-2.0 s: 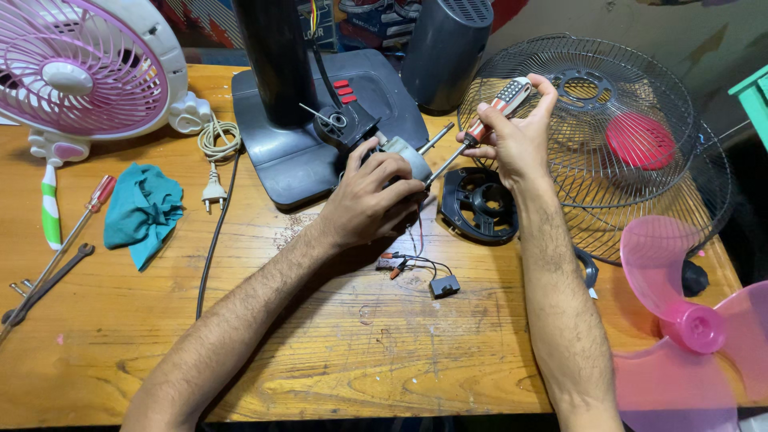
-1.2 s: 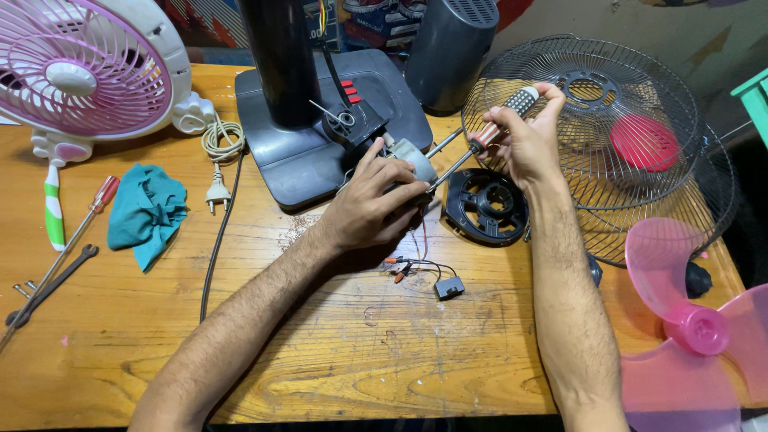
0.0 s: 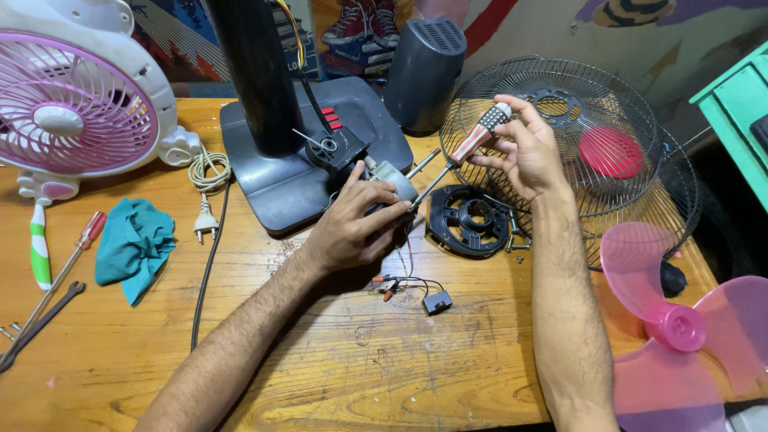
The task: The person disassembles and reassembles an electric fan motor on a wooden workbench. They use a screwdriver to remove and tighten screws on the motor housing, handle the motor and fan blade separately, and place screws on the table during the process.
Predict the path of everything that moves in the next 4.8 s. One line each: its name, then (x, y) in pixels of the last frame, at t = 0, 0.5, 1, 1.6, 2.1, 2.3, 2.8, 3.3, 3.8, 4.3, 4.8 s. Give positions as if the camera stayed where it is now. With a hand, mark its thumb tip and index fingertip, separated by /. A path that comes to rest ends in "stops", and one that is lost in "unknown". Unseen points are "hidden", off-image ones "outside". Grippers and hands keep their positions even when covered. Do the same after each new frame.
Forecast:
left hand: (396, 228)/(408, 207) (401, 231)/(410, 205) (404, 234)/(410, 207) (399, 233)/(407, 209) (399, 232)/(407, 211) (400, 233)/(408, 210) (399, 230)/(407, 209) (393, 232)/(386, 228) stops
right hand: (502, 125)/(497, 99) (497, 123)/(501, 104) (496, 122)/(501, 111) (485, 129)/(496, 109) (504, 141)/(506, 109) (504, 126)/(501, 107) (506, 126)/(505, 102) (494, 123)/(501, 109) (500, 119)/(503, 104) stops

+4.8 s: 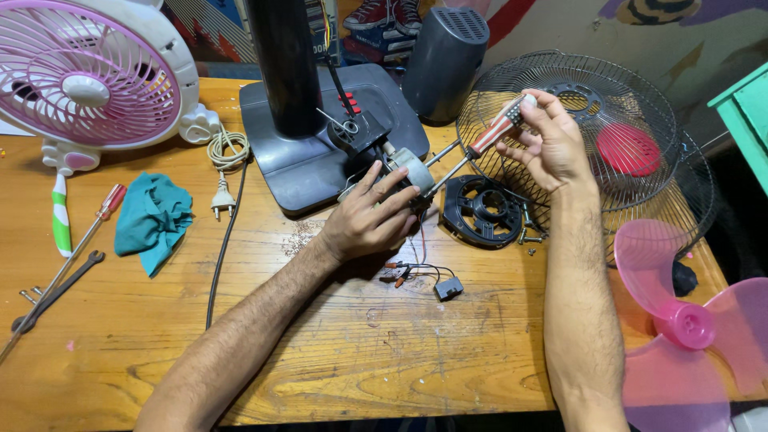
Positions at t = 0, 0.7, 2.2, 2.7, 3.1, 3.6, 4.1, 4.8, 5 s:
stars-and-stripes screwdriver: (486, 140) (489, 141) (553, 159) (493, 242) (472, 263) (459, 262) (458, 270) (446, 278) (446, 278)
grey fan motor: (406, 174) (405, 176) (391, 188) (391, 188) (391, 188) (398, 183) (395, 179) stops
left hand: (413, 220)/(403, 213) (413, 219)/(403, 212) (444, 280)/(443, 265) (436, 256)/(436, 243) (426, 241)/(422, 232) (395, 219)/(402, 206) (399, 217)/(396, 210) (403, 212)/(403, 207) (404, 213)/(405, 207)
right hand: (526, 106)/(526, 94) (516, 112)/(520, 91) (559, 89)/(556, 72) (462, 242)/(472, 205) (449, 265)/(449, 232) (445, 266)/(446, 232) (444, 228)/(444, 204) (441, 202)/(427, 192) (440, 204)/(432, 190)

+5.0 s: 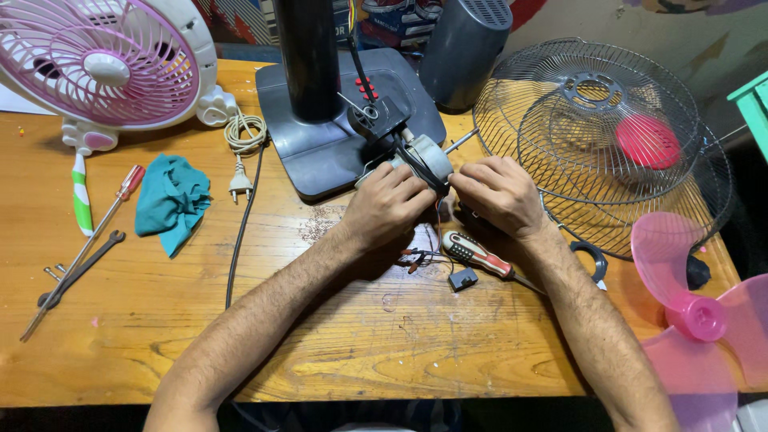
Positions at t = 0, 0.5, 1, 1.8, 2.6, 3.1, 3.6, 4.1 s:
grey fan motor: (421, 162) (420, 178) (391, 191) stops
long metal motor screw: hidden (456, 158) (374, 121) (368, 120) (351, 115) (354, 118) (361, 127) (359, 128)
left hand: (426, 200)/(428, 193) (419, 164)/(416, 149) (354, 134)/(355, 107) (348, 132)/(342, 110) (340, 122)/(311, 87) (343, 130)/(319, 99) (344, 132)/(324, 104) (345, 140)/(330, 116)
right hand: (461, 192)/(455, 178) (468, 163)/(469, 156) (394, 125)/(392, 116) (385, 109)/(381, 144) (364, 135)/(372, 118) (383, 124)/(370, 127) (382, 113)/(360, 133) (387, 113)/(360, 142)

